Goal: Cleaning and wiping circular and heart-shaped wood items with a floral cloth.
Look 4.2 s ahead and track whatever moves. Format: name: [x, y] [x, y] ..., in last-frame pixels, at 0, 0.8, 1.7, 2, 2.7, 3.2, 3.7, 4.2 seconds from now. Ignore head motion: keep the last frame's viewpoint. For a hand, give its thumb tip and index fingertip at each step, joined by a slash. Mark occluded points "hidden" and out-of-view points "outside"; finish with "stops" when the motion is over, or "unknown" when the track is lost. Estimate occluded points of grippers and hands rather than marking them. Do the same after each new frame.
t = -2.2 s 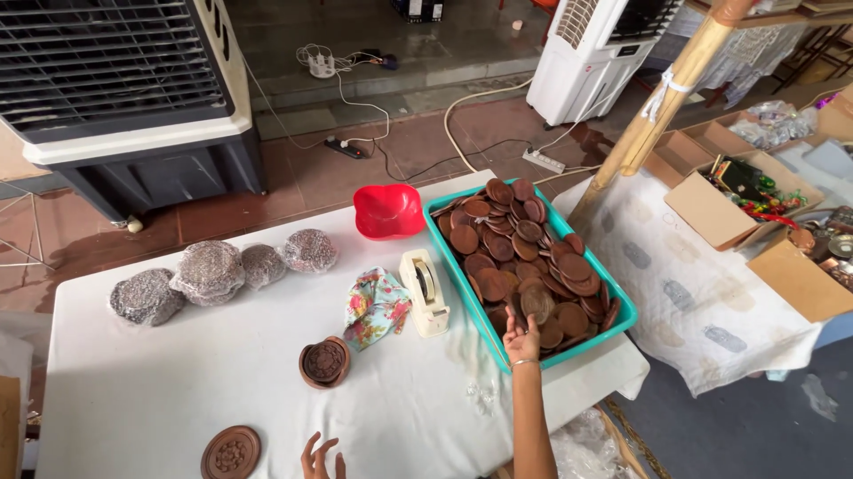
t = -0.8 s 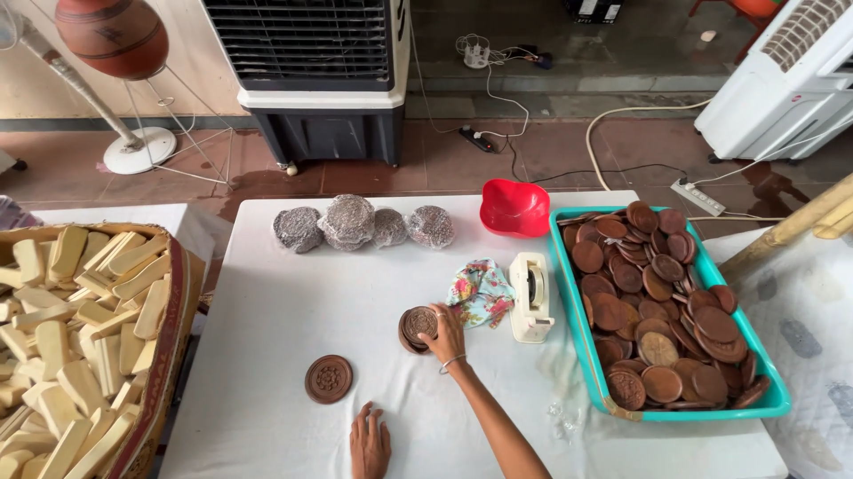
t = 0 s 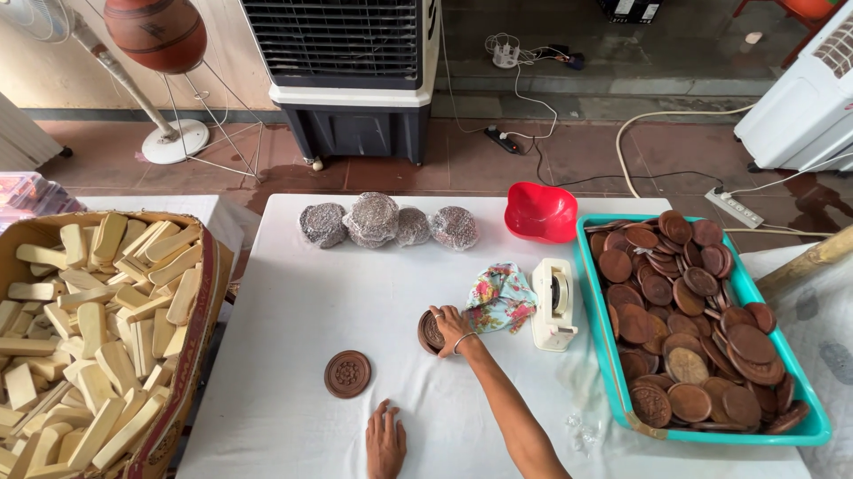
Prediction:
heart-shaped wooden coaster holder: [437, 333] [444, 356] [448, 352] [453, 356] [430, 339] stops
round carved wooden coaster: hidden hidden hidden hidden [492, 398] [482, 403] [436, 384] [440, 382]
stack of round wooden coasters: hidden [447, 354] [497, 396] [495, 392] [552, 387] [560, 391] stops
left hand: [398, 421]/[396, 409] [399, 420]/[395, 407] [348, 364]/[350, 334] [463, 393]/[441, 335] [447, 373]/[441, 342] [498, 430]/[490, 387] [470, 382]/[464, 356] [499, 401]/[497, 382]
right hand: [442, 358]/[432, 304] [440, 374]/[445, 327] [487, 421]/[504, 367] [485, 417]/[503, 363] [527, 393]/[578, 372] [503, 308]/[527, 278] [517, 293]/[529, 279] [499, 301]/[497, 297]

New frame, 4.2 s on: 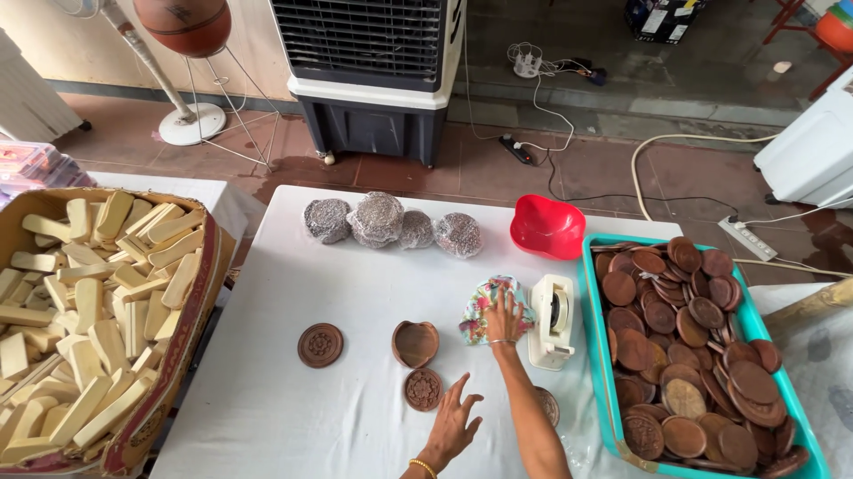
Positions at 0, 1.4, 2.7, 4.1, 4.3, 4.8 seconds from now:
light blue floral cloth: [493, 310] [453, 380] [447, 423] [477, 468] stops
left hand: [480, 419]/[480, 399] [403, 352]/[407, 341] [422, 369]/[425, 363] [451, 372]/[460, 389] [442, 368]/[455, 374] [441, 369]/[449, 369]
right hand: [492, 315]/[490, 311] [520, 382]/[511, 370] [522, 389]/[498, 385] [496, 407]/[480, 405] [514, 402]/[506, 405] [528, 365]/[516, 367]

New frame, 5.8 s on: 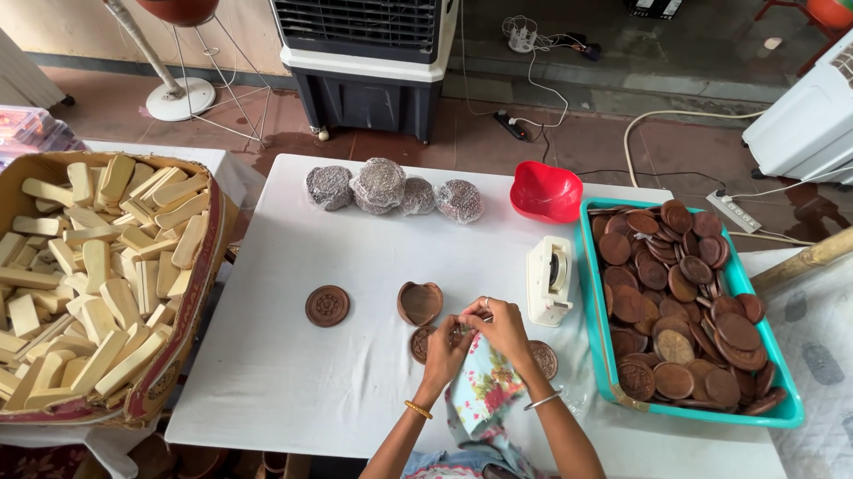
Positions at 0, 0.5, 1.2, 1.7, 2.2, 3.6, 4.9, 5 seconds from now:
light blue floral cloth: [482, 386] [484, 391] [511, 379] [478, 360] [460, 366] [455, 327] [480, 407] [480, 406]
left hand: [474, 331]/[467, 325] [475, 336]/[466, 329] [487, 377]/[485, 372] [446, 341]/[456, 345] [429, 336]/[442, 337] [446, 336]/[443, 338] [482, 375]/[484, 377] [484, 376]/[484, 378]
right hand: [463, 316]/[466, 313] [472, 325]/[475, 321] [512, 296]/[515, 294] [520, 302]/[523, 303] [519, 307]/[523, 304] [464, 326]/[460, 306] [586, 397]/[599, 393] [575, 404]/[589, 407]

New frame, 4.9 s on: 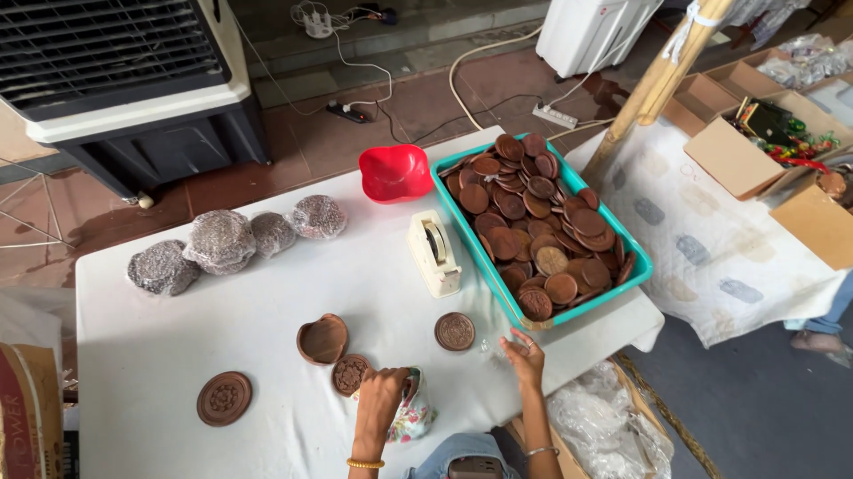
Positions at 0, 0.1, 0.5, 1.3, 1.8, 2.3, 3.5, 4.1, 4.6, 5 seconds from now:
light blue floral cloth: [412, 410] [410, 409] [409, 407] [379, 387] [361, 391] [376, 378] [371, 377] [353, 396] [358, 409] [374, 398]
left hand: [400, 379]/[404, 379] [402, 380]/[403, 381] [397, 379]/[396, 378] [372, 372]/[371, 362] [354, 373]/[351, 367] [353, 384]/[346, 380] [323, 382]/[317, 375] [265, 386]/[245, 372] [238, 405]/[231, 404] [253, 393]/[257, 394]
right hand: [501, 339]/[510, 329] [496, 349]/[508, 344] [499, 358]/[522, 363] [374, 393]/[376, 340] [361, 381]/[351, 348] [399, 337]/[387, 333] [438, 321]/[427, 320] [413, 343]/[412, 340] [437, 343]/[438, 340] [450, 314]/[446, 314]

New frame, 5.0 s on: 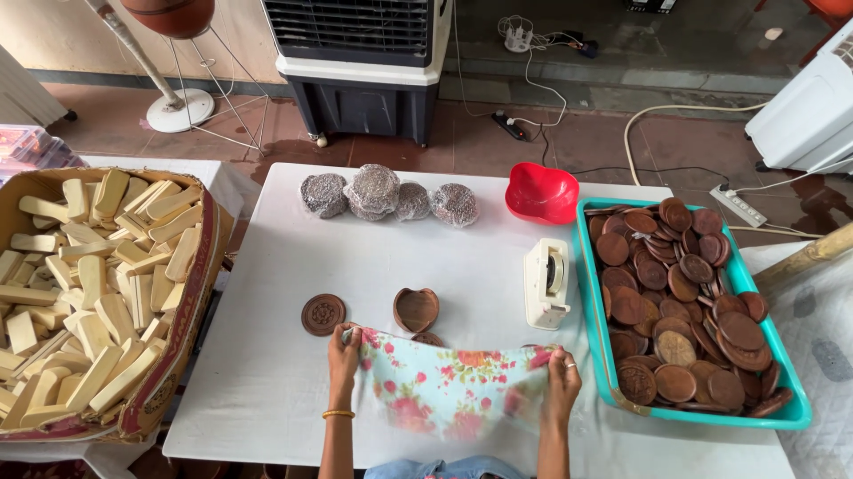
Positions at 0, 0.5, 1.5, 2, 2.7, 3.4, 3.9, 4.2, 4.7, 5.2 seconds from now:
light blue floral cloth: [449, 387] [459, 413] [490, 419] [487, 406] [508, 398] [498, 378] [483, 381] [475, 378] [461, 380] [471, 375]
left hand: [357, 328]/[358, 330] [336, 327]/[336, 322] [468, 345]/[465, 337] [472, 348]/[430, 299] [511, 468]/[491, 417] [479, 398]/[464, 374] [457, 374]/[446, 348] [443, 369]/[446, 359] [454, 386]/[437, 381] [464, 393]/[457, 383]
right hand: [553, 351]/[548, 349] [574, 396]/[568, 387] unknown

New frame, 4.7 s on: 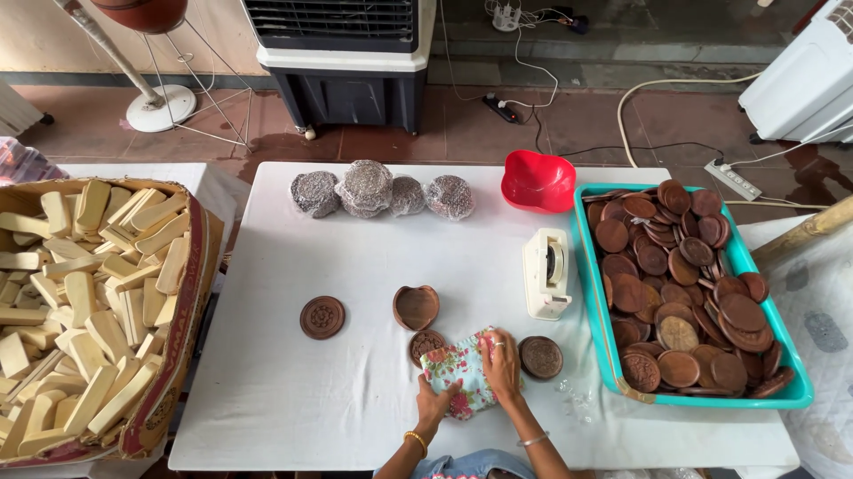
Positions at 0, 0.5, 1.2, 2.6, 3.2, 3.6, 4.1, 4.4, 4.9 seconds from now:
light blue floral cloth: [460, 373] [470, 366] [496, 365] [477, 368] [446, 339] [433, 340] [454, 328] [451, 331] [423, 326]
round carved wooden coaster: [426, 349] [426, 349] [426, 349] [423, 343] [431, 345] [437, 347] [444, 349] [444, 359] [414, 352]
left hand: [453, 378]/[436, 374] [463, 385]/[456, 375] [487, 381]/[463, 353] [442, 359]/[410, 325] [433, 339]/[462, 333] [421, 333]/[448, 323] [430, 332]/[451, 323] [440, 341]/[460, 341] [431, 354]/[430, 340]
right hand: [481, 338]/[486, 333] [475, 359]/[472, 356] [513, 358]/[521, 336] [482, 355]/[480, 349] [435, 358]/[427, 331] [433, 352]/[433, 320] [456, 346]/[459, 314] [447, 356]/[439, 324] [425, 336]/[421, 321]

